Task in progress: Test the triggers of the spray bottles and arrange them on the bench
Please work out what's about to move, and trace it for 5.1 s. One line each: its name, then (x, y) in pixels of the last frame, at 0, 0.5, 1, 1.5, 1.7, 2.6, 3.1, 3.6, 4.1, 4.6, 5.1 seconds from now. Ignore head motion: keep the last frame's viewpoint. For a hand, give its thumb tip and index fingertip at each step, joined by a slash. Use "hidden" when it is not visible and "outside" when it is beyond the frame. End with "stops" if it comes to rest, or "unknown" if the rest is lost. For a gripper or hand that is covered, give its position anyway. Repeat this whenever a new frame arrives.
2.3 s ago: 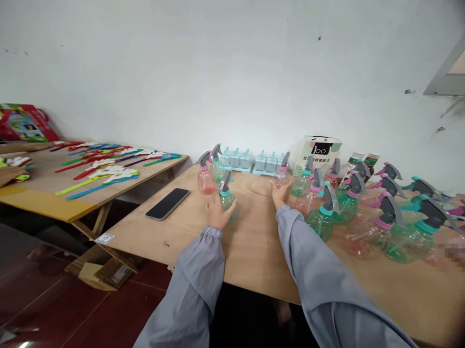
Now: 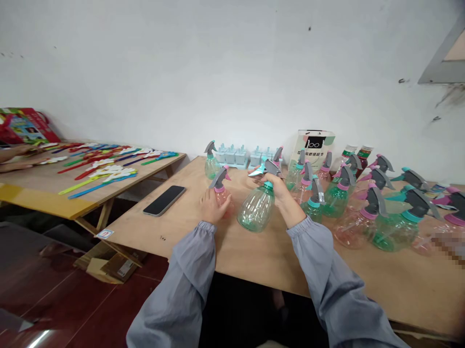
green spray bottle: (258, 203) (255, 203) (254, 204) (255, 203) (263, 199) (273, 181) stops
pink spray bottle: (222, 197) (221, 196) (221, 196) (221, 196) (222, 197) (226, 199) (247, 209) (246, 214) (248, 211) (253, 212) (251, 210)
green spray bottle: (211, 163) (211, 163) (211, 163) (211, 163) (211, 163) (211, 163) (211, 163) (213, 164) (211, 198) (216, 206) (217, 205)
left hand: (228, 195)/(219, 193) (228, 195)/(219, 190) (230, 197)/(221, 188) (230, 197)/(221, 189) (230, 197)/(221, 189) (226, 199)/(224, 187) (212, 177)/(211, 175) (218, 161)/(212, 154) (214, 187)/(214, 185) (221, 194)/(220, 195) (222, 195)/(220, 194)
right hand: (261, 176)/(257, 174) (263, 177)/(260, 176) (261, 178)/(260, 178) (258, 179)/(256, 179) (259, 180)/(260, 174) (248, 186)/(261, 173) (239, 192)/(240, 180) (242, 193)/(239, 182) (247, 176)/(243, 175) (255, 182)/(250, 180) (256, 181)/(252, 177)

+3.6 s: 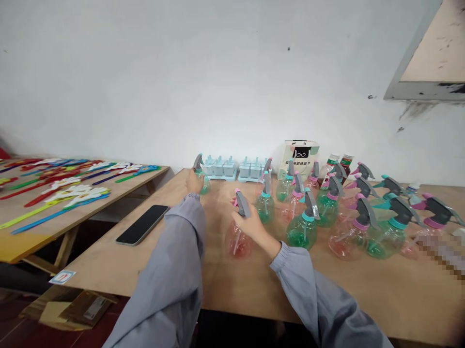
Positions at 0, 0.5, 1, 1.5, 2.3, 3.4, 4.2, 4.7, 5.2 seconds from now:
pink spray bottle: (239, 234) (241, 234) (247, 235) (245, 232) (243, 231) (267, 231) stops
green spray bottle: (201, 178) (199, 218) (204, 227) (206, 226) (206, 227) (205, 227) (214, 230) stops
left hand: (205, 175)/(199, 168) (202, 204)/(202, 203) (211, 213)/(209, 214) (211, 215)/(209, 213) (212, 214)/(209, 213) (214, 217)/(197, 201) (201, 207)/(204, 199) (211, 208)/(217, 200) (214, 208)/(220, 202)
right hand: (233, 211)/(230, 199) (239, 195)/(234, 193) (247, 201)/(242, 198) (248, 200)/(243, 195) (247, 200)/(241, 193) (261, 221)/(269, 207) (260, 224)/(265, 218) stops

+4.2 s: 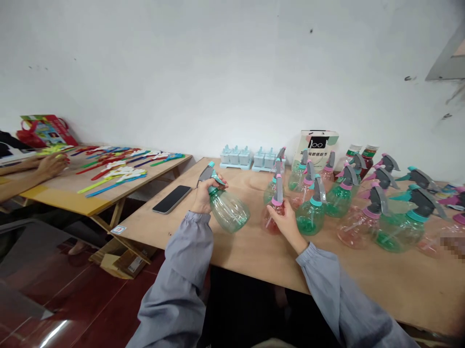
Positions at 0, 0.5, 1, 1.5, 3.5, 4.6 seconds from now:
pink spray bottle: (274, 213) (273, 213) (273, 212) (273, 213) (266, 210) (236, 221)
green spray bottle: (227, 205) (229, 206) (229, 207) (227, 207) (219, 164) (219, 164)
left hand: (218, 185)/(221, 179) (226, 187)/(232, 180) (229, 187)/(234, 182) (226, 185)/(229, 183) (211, 158)/(213, 158) (232, 193)/(234, 197)
right hand: (268, 206)/(274, 202) (268, 207)/(273, 202) (268, 207)/(274, 202) (268, 207)/(273, 202) (258, 224)/(268, 202) (263, 197)/(277, 184)

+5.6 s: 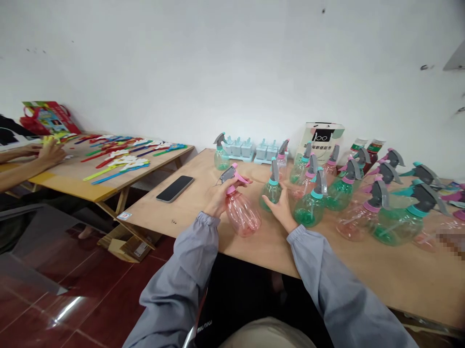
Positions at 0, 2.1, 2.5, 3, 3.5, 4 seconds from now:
pink spray bottle: (281, 161) (281, 161) (281, 161) (281, 161) (280, 160) (276, 176)
green spray bottle: (272, 191) (267, 193) (264, 194) (243, 205) (235, 215) (237, 216)
pink spray bottle: (241, 207) hidden (208, 164) stops
right hand: (264, 195)/(277, 181) (259, 199)/(272, 184) (257, 201)/(268, 185) (250, 207)/(257, 189) (271, 165)/(290, 162) (265, 183)/(283, 176)

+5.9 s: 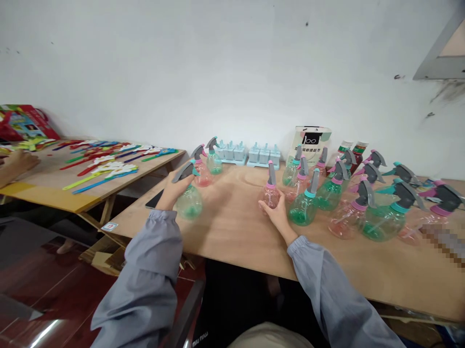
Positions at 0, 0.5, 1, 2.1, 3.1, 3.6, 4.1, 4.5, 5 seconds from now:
pink spray bottle: (271, 192) (270, 192) (270, 193) (243, 211) (249, 207) (243, 213) (162, 205) (167, 196) (171, 195)
green spray bottle: (187, 196) (185, 186) (188, 182) stops
green spray bottle: (304, 204) (304, 204) (304, 204) (287, 203) (283, 204) (284, 203) (282, 204) (282, 204) (277, 205)
left hand: (195, 176)/(193, 173) (188, 170)/(185, 169) (187, 173)/(157, 164) (239, 191)/(242, 186) (238, 185)/(238, 181) (240, 188)/(239, 185) (165, 180)/(158, 178) (170, 174)/(163, 174) (196, 192)/(175, 177)
right hand: (260, 201)/(275, 189) (260, 202)/(274, 190) (258, 203)/(273, 191) (281, 206)/(295, 190) (278, 207)/(290, 191) (278, 207)/(290, 192) (277, 207)/(289, 192) (276, 207)/(289, 192) (272, 209)/(284, 193)

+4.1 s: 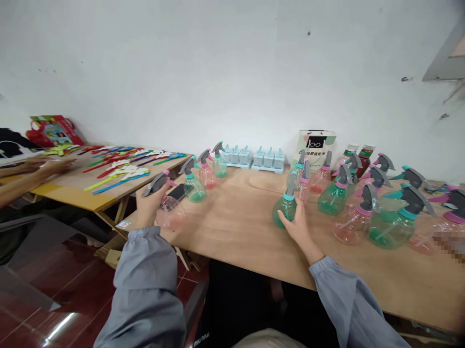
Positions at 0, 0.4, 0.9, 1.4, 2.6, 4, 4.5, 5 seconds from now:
pink spray bottle: (169, 206) (175, 197) stops
green spray bottle: (285, 208) (284, 207) (280, 209) (267, 210) (264, 214) (237, 191) (236, 185) (237, 166)
pink spray bottle: (303, 186) (303, 186) (303, 186) (303, 186) (298, 194) (299, 194) (297, 194) (287, 202)
left hand: (173, 182)/(167, 181) (178, 177)/(172, 177) (200, 193)/(182, 180) (273, 191)/(272, 184) (262, 190)/(265, 185) (246, 174)/(243, 170) (243, 196)/(232, 180) (240, 174)/(232, 166)
right hand: (279, 211)/(292, 195) (279, 210)/(292, 195) (275, 212)/(286, 197) (283, 204)/(289, 190) (291, 193)/(302, 186) (291, 194)/(302, 186) (290, 195)/(300, 188) (280, 204)/(289, 194)

